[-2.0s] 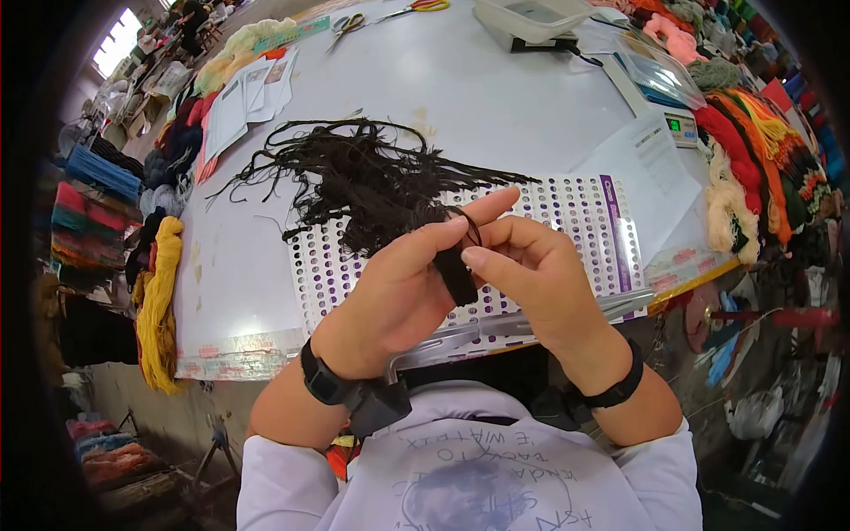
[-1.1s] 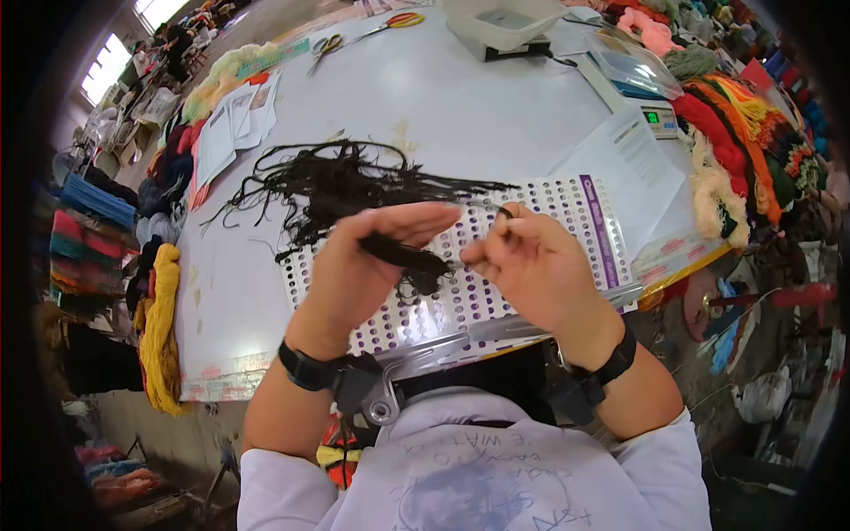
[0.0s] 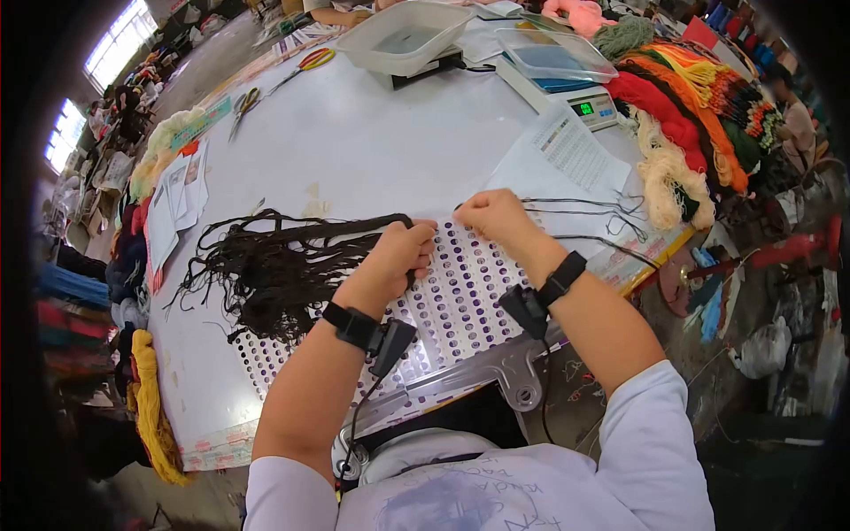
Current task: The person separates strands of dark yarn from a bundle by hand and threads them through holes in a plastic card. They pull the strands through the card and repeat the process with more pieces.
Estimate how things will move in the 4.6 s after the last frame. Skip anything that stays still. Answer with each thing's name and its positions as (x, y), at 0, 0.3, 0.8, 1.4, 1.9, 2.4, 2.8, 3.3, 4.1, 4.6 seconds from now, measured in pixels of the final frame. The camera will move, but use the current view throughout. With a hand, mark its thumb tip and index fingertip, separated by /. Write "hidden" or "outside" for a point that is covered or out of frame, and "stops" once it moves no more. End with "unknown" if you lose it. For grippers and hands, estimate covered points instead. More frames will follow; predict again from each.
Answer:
dark yarn bundle: (286, 265) (289, 261) (286, 268) (285, 256) (274, 267) (265, 311) (267, 333) (268, 356) (276, 363) (276, 358)
dark yarn strands: (558, 206) (548, 206) (462, 224) (459, 212) (330, 213) (305, 202) stops
dark yarn strands: hidden hidden hidden hidden hidden hidden (344, 354) (335, 375) (345, 385) (340, 380)
left hand: (434, 232)/(443, 228) (440, 225)/(451, 221) (393, 198)/(396, 204) (457, 222)/(449, 213) (211, 191)/(212, 188) (335, 297)/(392, 256) (306, 360)/(369, 319) (313, 400)/(349, 332) (333, 416)/(350, 354) (332, 399)/(367, 358)
right hand: (457, 215)/(461, 220) (457, 220)/(460, 225) (473, 228)/(467, 220) (468, 213)/(472, 207) (473, 223)/(468, 216) (362, 312)/(359, 313) (365, 363)/(362, 368) (336, 399)/(335, 393) (347, 405)/(349, 403) (349, 401)/(350, 399)

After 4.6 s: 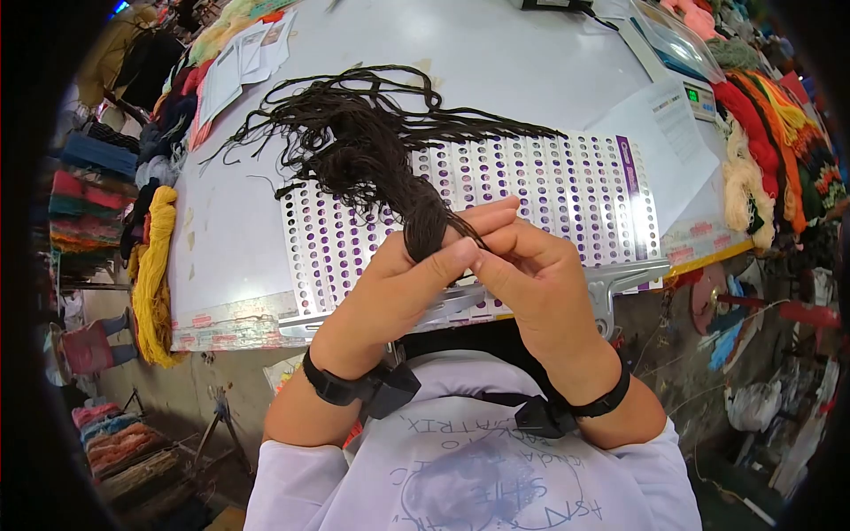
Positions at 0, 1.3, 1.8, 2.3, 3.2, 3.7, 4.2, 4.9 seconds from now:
dark yarn bundle: (392, 179) (293, 184) (404, 125) (430, 122) (420, 108) (440, 119) (422, 125) (396, 145)
dark yarn strands: (467, 230) (630, 201) (710, 194) (670, 175) (593, 140) (605, 120) (630, 143) (475, 90)
left hand: (468, 243)/(506, 214) (154, 143)/(150, 149) (557, 115)/(565, 122) (587, 134)/(586, 137) (537, 64)/(546, 67) (603, 126)/(595, 112) (573, 104)/(564, 97) (348, 37)/(340, 45)
right hand: (473, 260)/(470, 259) (795, 220)/(793, 216) (635, 122)/(626, 123) (595, 141)/(591, 145) (609, 140)/(609, 141) (623, 114)/(623, 102) (599, 155)/(598, 143) (584, 152)/(603, 118)

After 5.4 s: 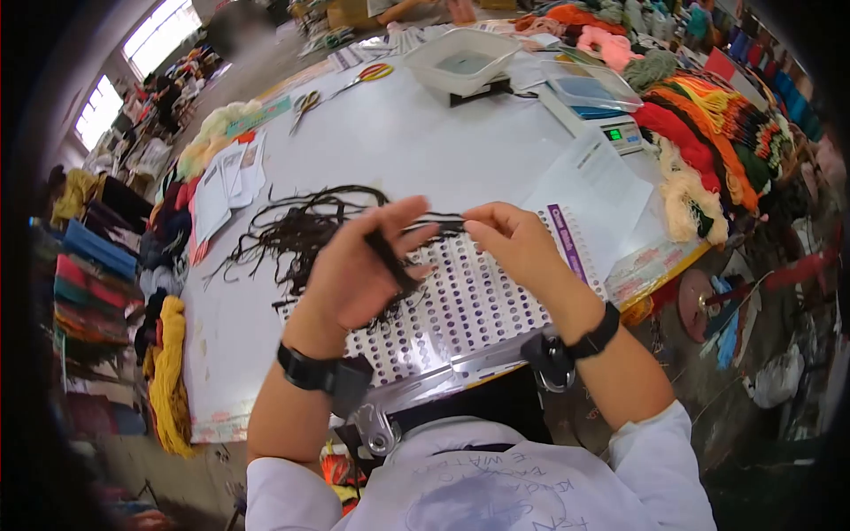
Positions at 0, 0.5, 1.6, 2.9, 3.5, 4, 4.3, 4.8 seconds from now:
dark yarn bundle: (332, 239) (347, 295) (348, 311) (363, 300) (360, 290) (359, 281) (365, 284) (351, 290)
dark yarn strands: hidden (407, 305) (397, 322) (417, 315) (418, 309) (421, 291) (427, 298) (405, 301)
left hand: (372, 211)/(418, 202) (378, 304)/(433, 272) (359, 322)/(409, 302) (373, 309)/(421, 292) (371, 299)/(418, 283) (375, 287)/(417, 275) (381, 292)/(428, 279) (364, 303)/(394, 275)
right hand: (467, 230)/(465, 217) (426, 315)/(425, 319) (416, 329)/(412, 332) (408, 333)/(403, 325) (413, 326)/(410, 323) (428, 308)/(426, 308) (411, 321)/(410, 313) (402, 322)/(402, 322)

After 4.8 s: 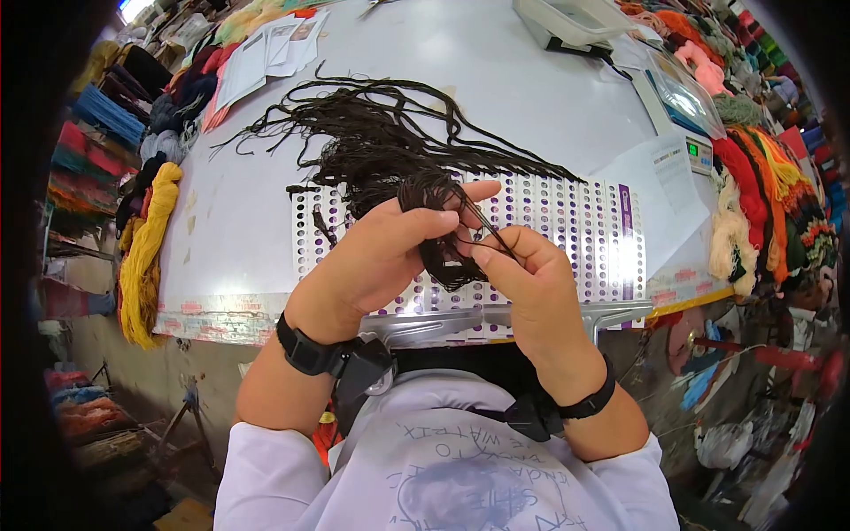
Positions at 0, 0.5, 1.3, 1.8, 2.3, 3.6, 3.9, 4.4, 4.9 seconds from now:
dark yarn bundle: (425, 192) (416, 192) (407, 192) (404, 193) (385, 182) (462, 151) (472, 146) (488, 148) (489, 151)
dark yarn strands: (489, 228) (483, 227) (478, 236) (478, 235) (478, 240) (688, 232) (668, 222) (664, 220) (661, 215)
left hand: (446, 213)/(480, 193) (438, 210)/(477, 193) (438, 211)/(465, 181) (455, 249)/(466, 175) (433, 253)/(468, 163) (598, 180)/(602, 185) (604, 184)/(603, 188) (604, 184)/(602, 178) (606, 185)/(601, 187)
right hand: (478, 252)/(475, 252) (496, 254)/(485, 255) (461, 267)/(454, 263) (471, 265)/(467, 266) (486, 250)/(475, 258) (624, 178)/(620, 185) (605, 186)/(604, 190) (609, 189)/(609, 190) (616, 192)/(613, 191)

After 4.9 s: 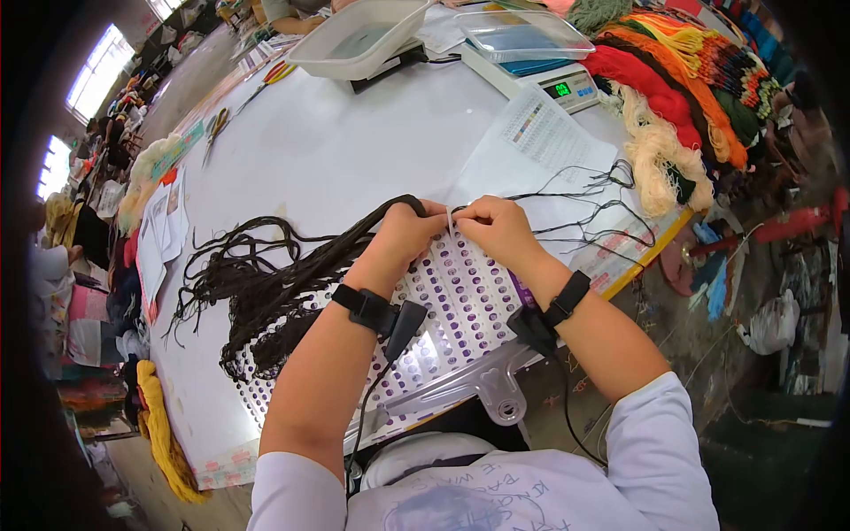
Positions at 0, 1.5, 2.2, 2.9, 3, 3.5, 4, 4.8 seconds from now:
dark yarn bundle: (308, 275) (273, 294) (246, 387) (247, 391) (249, 391) (253, 388) (232, 392) (236, 307)
dark yarn strands: (545, 199) (336, 211) (298, 219) stops
dark yarn strands: hidden hidden (343, 335) (340, 357) (337, 356) (346, 356) (343, 349) (630, 246)
left hand: (445, 222)/(447, 223) (214, 205)/(215, 207) (278, 385)/(331, 347) (270, 414)/(323, 372) (272, 416)/(325, 374) (276, 412)/(326, 370) (244, 401)/(293, 372) (133, 262)/(135, 271)
right hand: (462, 221)/(462, 219) (469, 219)/(465, 209) (317, 397)/(319, 395) (306, 420)/(305, 416) (303, 415)/(304, 413) (310, 419)/(309, 413) (316, 424)/(316, 415) (768, 144)/(756, 134)

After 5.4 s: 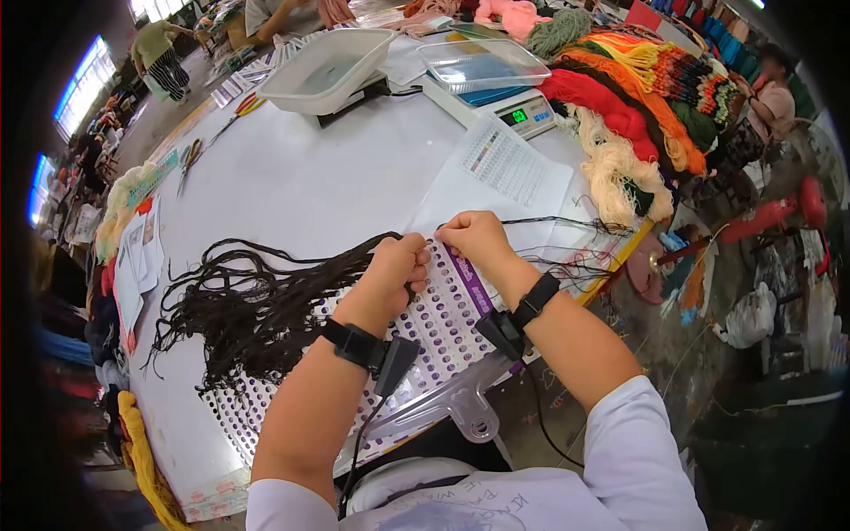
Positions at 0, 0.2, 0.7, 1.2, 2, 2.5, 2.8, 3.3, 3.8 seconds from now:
dark yarn bundle: (279, 299) (283, 294) (274, 297) (271, 301) (268, 305) (262, 310) (248, 333) (151, 424) (293, 509)
dark yarn strands: (551, 223) (542, 221) (535, 222) (526, 223) (434, 235) (322, 245) (319, 262) hidden hidden
left hand: (425, 246)/(434, 243) (416, 251)/(420, 240) (422, 237)/(426, 230) (425, 242)/(425, 245) (431, 235)/(419, 232) (197, 243)/(190, 257) (200, 268)/(202, 256) (143, 480)/(58, 359) outside/(332, 517)
right hand: (439, 234)/(442, 239) (441, 233)/(443, 237) (440, 236)/(444, 236) (448, 243)/(443, 239) (440, 231)/(441, 220) (443, 240)/(443, 230) (423, 250)/(417, 223) (270, 432)/(256, 401) (341, 491)/(337, 466)

